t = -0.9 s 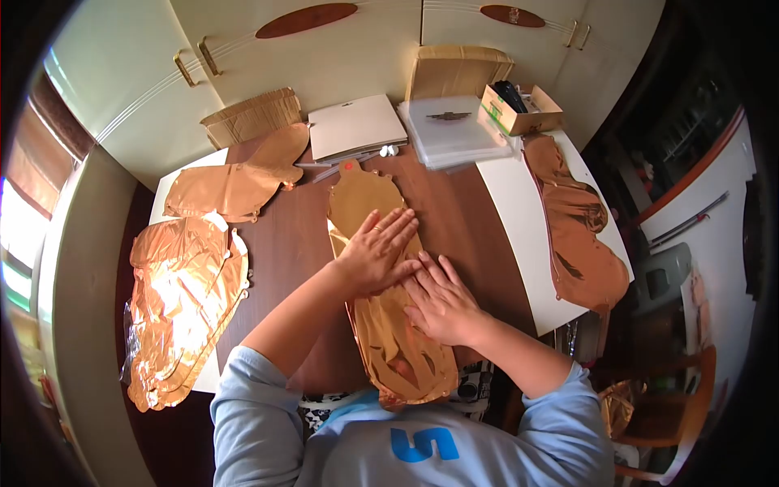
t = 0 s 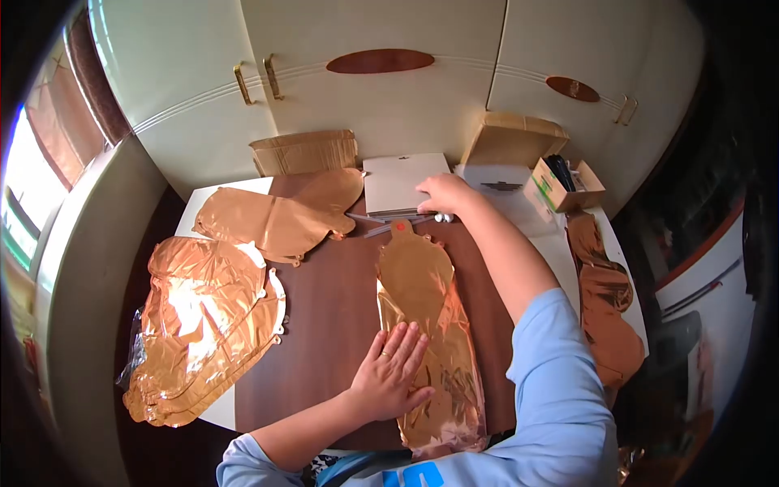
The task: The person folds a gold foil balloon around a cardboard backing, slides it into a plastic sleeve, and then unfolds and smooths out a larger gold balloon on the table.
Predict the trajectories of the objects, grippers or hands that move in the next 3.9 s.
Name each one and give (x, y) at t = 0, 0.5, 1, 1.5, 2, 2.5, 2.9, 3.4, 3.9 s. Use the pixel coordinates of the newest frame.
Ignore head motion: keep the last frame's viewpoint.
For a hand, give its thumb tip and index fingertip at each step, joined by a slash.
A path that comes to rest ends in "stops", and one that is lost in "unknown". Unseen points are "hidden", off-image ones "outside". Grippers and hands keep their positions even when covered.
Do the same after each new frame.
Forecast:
long folded gold foil balloon: (428, 335) (427, 333) (424, 380) (432, 379) (442, 410) (439, 414) (439, 390) (446, 382) (453, 365)
FALL printed cardboard backing card: (405, 181) (404, 180) (450, 303) (429, 351) (445, 401) (440, 408) (439, 406) (447, 401) (451, 395)
left hand: (433, 390)/(422, 336) (432, 390)/(421, 337) (382, 377)/(370, 344) (385, 387)/(403, 370) (391, 458)/(421, 426) (402, 445)/(421, 428) (404, 429)/(408, 413) (408, 428)/(419, 417) (464, 407)/(487, 372)
right hand: (420, 213)/(420, 192) (426, 191)/(428, 194) (489, 331)/(480, 327) (476, 448)/(469, 400) (473, 450)/(471, 445) (481, 436)/(476, 429) (483, 416)/(498, 388) (425, 457)/(422, 436) (420, 454)/(414, 428)

